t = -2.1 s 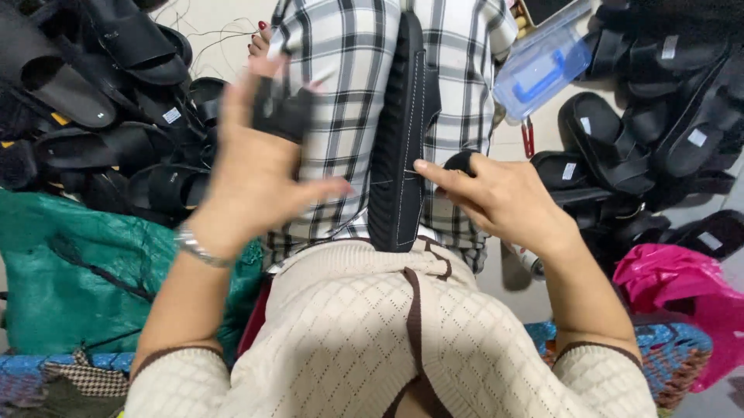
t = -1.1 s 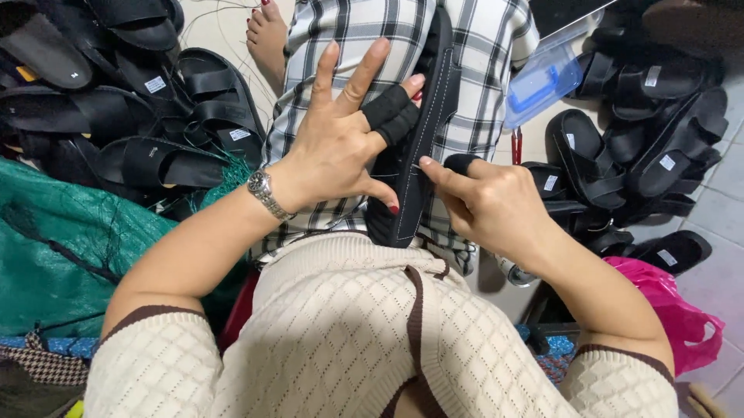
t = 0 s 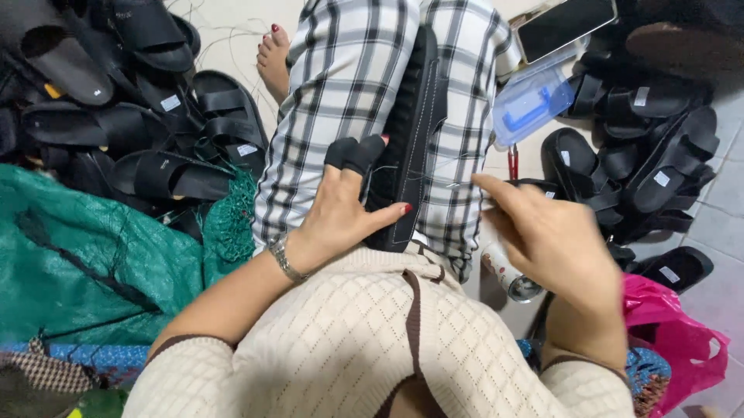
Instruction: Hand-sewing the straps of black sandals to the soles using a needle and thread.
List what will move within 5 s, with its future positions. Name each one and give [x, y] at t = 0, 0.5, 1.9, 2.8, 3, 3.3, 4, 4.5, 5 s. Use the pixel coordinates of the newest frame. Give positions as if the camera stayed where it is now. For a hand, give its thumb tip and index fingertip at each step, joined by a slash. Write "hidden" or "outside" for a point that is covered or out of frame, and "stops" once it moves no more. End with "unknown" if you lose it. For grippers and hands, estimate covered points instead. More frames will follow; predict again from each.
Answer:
black sandal with white stitching: [410, 139] [410, 137] [451, 177] [409, 158] [410, 137] [410, 137] [408, 132] [410, 136] [414, 136]
wooden-handled sewing awl: [479, 188] [476, 195] [497, 165] [416, 144] [478, 143] [539, 156] [449, 161] [440, 164] [421, 157]
sewing thread: [418, 176] [414, 174] [410, 177] [416, 167] [417, 165] [410, 157] [389, 162] stops
left hand: [411, 209]/[378, 138] [409, 210]/[389, 131] [370, 187]/[379, 138] [423, 253]/[384, 219] [361, 236]/[347, 214] [212, 114]/[169, 119] [382, 204]/[400, 86] [383, 202]/[410, 100] [387, 205]/[409, 103]
right hand: [485, 218]/[470, 181] [450, 204]/[447, 201] [471, 172]/[467, 176] [403, 150]/[439, 89] [458, 160]/[467, 123] [524, 168]/[533, 132] [452, 178]/[418, 145] [448, 181]/[415, 150] [426, 168]/[415, 150]

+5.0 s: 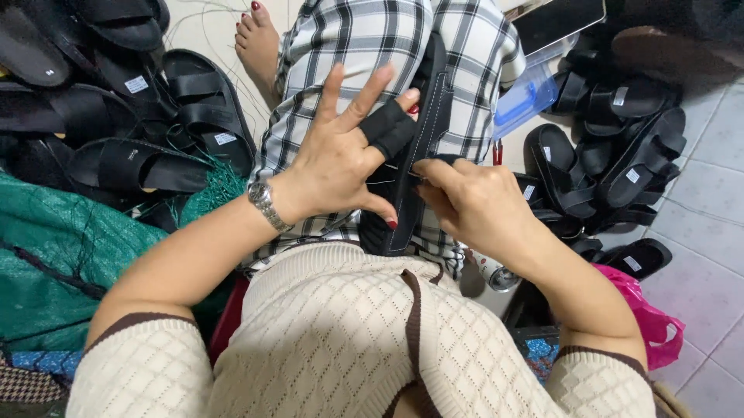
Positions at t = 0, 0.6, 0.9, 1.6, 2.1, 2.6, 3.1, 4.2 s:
wooden-handled sewing awl: [428, 178] [429, 179] [502, 199] [522, 194] [525, 193] [479, 193] [507, 127] [467, 169]
sewing thread: [393, 181] [395, 172] [418, 181] [422, 177] [412, 174] [425, 172] [438, 156] [412, 168]
left hand: [386, 219]/[416, 120] [390, 195]/[388, 174] [416, 212]/[379, 172] [418, 223]/[372, 190] [334, 178]/[323, 172] [375, 204]/[337, 197] [387, 212]/[347, 223] [389, 205]/[421, 104]
right hand: [432, 189]/[423, 171] [433, 186]/[432, 170] [501, 232]/[478, 188] [495, 203]/[483, 206] [502, 156]/[498, 152] [459, 187]/[456, 174] [475, 114]/[471, 124] [468, 189]/[435, 156]

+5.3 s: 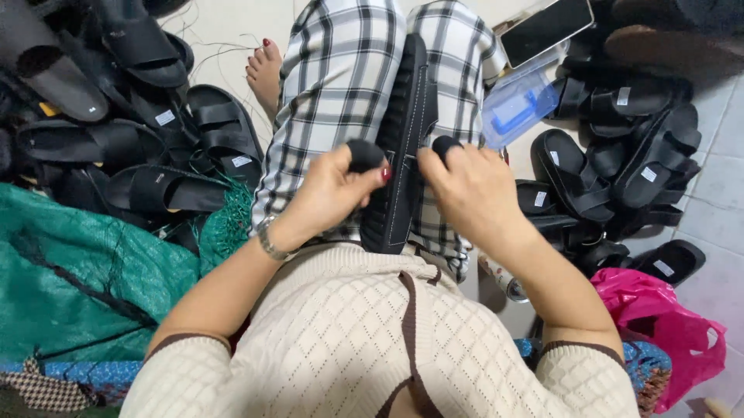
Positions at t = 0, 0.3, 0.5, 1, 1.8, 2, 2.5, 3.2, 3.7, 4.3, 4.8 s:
black sandal with white stitching: [402, 145] [396, 148] [401, 147] [408, 149] [421, 150] stops
wooden-handled sewing awl: [432, 163] [484, 187] [487, 193] [490, 158] [519, 160] [486, 182] [453, 131] [562, 158] [568, 179] [591, 214] [604, 196]
sewing thread: [391, 160] [415, 167] [415, 167] [417, 161] [400, 158] [415, 169] [361, 146] [344, 149] [323, 154] [323, 154] hidden
black wide-strap slide sandal: hidden hidden hidden hidden hidden hidden hidden hidden hidden [580, 196] [636, 140]
left hand: [384, 174]/[380, 158] [406, 195]/[372, 164] [390, 190]/[365, 145] [404, 201]/[394, 141] [295, 131]/[281, 137] [381, 200]/[374, 179] [330, 203]/[300, 218] [286, 20]/outside outside/[219, 22] [229, 10]/[222, 38] [499, 77]/[530, 1]
right hand: [425, 162]/[427, 150] [489, 200]/[467, 177] [453, 199]/[456, 166] [450, 161]/[471, 152] [513, 160]/[521, 116] [454, 185]/[458, 175] [428, 131]/[425, 140] [558, 151]/[566, 149] [553, 178]/[567, 175] [573, 207]/[587, 210] [599, 177]/[603, 182]

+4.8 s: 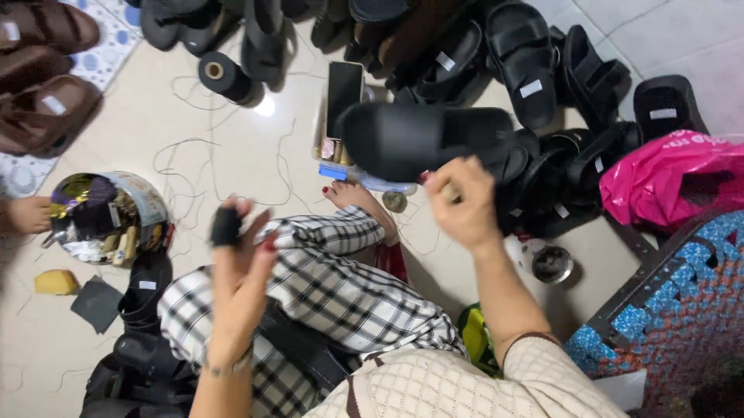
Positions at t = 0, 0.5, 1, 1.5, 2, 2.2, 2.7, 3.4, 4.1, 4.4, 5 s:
black sandal with white stitching: [300, 346] [300, 346] [300, 346] [300, 346] [300, 346] [300, 346] [296, 305] [304, 288] [312, 291] [309, 287] [312, 282]
wooden-handled sewing awl: [452, 193] [428, 166] [345, 104] outside outside [189, 177] [268, 239] [265, 244] [289, 253] [286, 250] [296, 245]
black wide-strap slide sandal: [421, 139] [298, 183] [250, 192] outside hidden hidden hidden hidden hidden hidden hidden
left hand: [262, 246]/[223, 203] [234, 237]/[237, 231] [201, 251]/[202, 249] [224, 255]/[196, 246] [223, 254]/[204, 248] [225, 269]/[201, 260] [324, 322]/[288, 308] [359, 320]/[329, 316] [340, 325]/[322, 326] [332, 329]/[318, 324] [121, 416]/outside
right hand: [436, 182]/[434, 191] [391, 154]/[381, 137] [310, 107]/[302, 100] outside outside [163, 202]/[150, 165] [261, 263]/[241, 235] [256, 270]/[236, 238] [275, 273]/[252, 239] [272, 274]/[248, 241] [282, 267]/[261, 233]

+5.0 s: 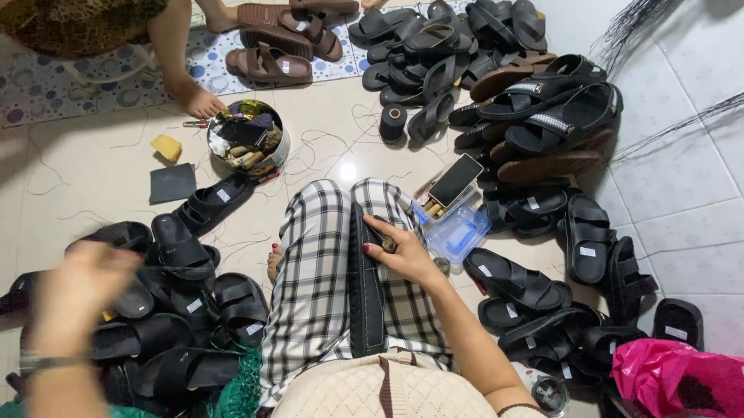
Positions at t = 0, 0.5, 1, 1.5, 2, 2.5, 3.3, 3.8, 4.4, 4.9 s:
black sandal with white stitching: [366, 281] [366, 277] [370, 283] [369, 270] [370, 276] [369, 278] [368, 272] [367, 288] [368, 290] [369, 296]
wooden-handled sewing awl: [386, 243] [443, 265] [427, 245] [406, 257] [443, 254] [439, 234] [385, 225] [396, 241] [397, 244] [414, 287]
sewing thread: [250, 244] hidden hidden hidden hidden hidden hidden hidden hidden [358, 294]
left hand: [134, 271]/[120, 282] [128, 279]/[105, 282] [371, 314]/[357, 261] [387, 316]/[361, 295] [385, 316]/[354, 270] [385, 316]/[353, 274] [237, 81]/[208, 68] [260, 42]/[259, 50] [331, 260]/[324, 237] [314, 305]/[303, 300]
right hand: [367, 250]/[367, 217] [424, 280]/[421, 272] [423, 261]/[410, 215] [389, 272]/[387, 264] [424, 265]/[422, 263] [432, 241]/[430, 208] [364, 228]/[373, 214] [374, 241]/[373, 229] [374, 242]/[374, 231] [409, 294]/[391, 273]

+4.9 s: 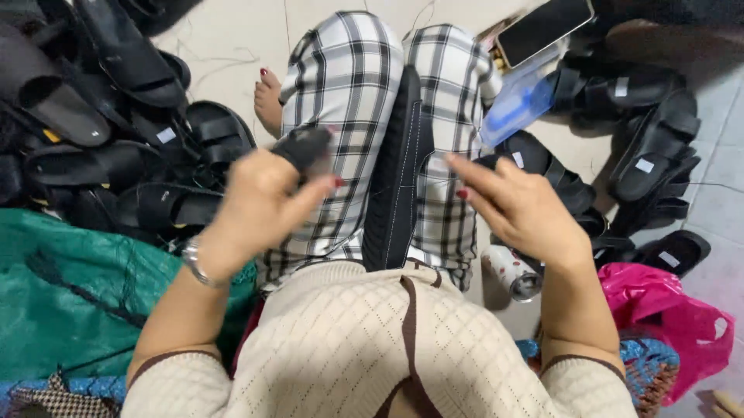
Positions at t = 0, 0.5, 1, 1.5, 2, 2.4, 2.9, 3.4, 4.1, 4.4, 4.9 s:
wooden-handled sewing awl: [477, 186] [442, 181] [443, 175] [428, 178] [418, 169] [418, 168] [439, 192] [458, 195] [699, 160] [455, 178] [478, 150]
sewing thread: [405, 186] [373, 175] [372, 176] [372, 176] [372, 176] [380, 173] [393, 182] [399, 181] [401, 169] [406, 166] [409, 173]
left hand: [341, 186]/[324, 173] [340, 174]/[318, 95] [374, 214]/[388, 121] [381, 217]/[393, 119] [376, 209]/[397, 111] [356, 207]/[362, 196] [417, 223]/[378, 197] [394, 215]/[363, 165] [223, 150]/[209, 128] [359, 194]/[333, 198] [388, 193]/[348, 191]
right hand: [466, 192]/[449, 159] [446, 196]/[414, 170] [444, 190]/[408, 165] [440, 198]/[405, 166] [418, 180]/[401, 159] [422, 175]/[424, 172] [450, 201]/[418, 182] [422, 195]/[422, 185] [652, 132]/[658, 128] [433, 181]/[442, 140] [451, 148]/[446, 156]

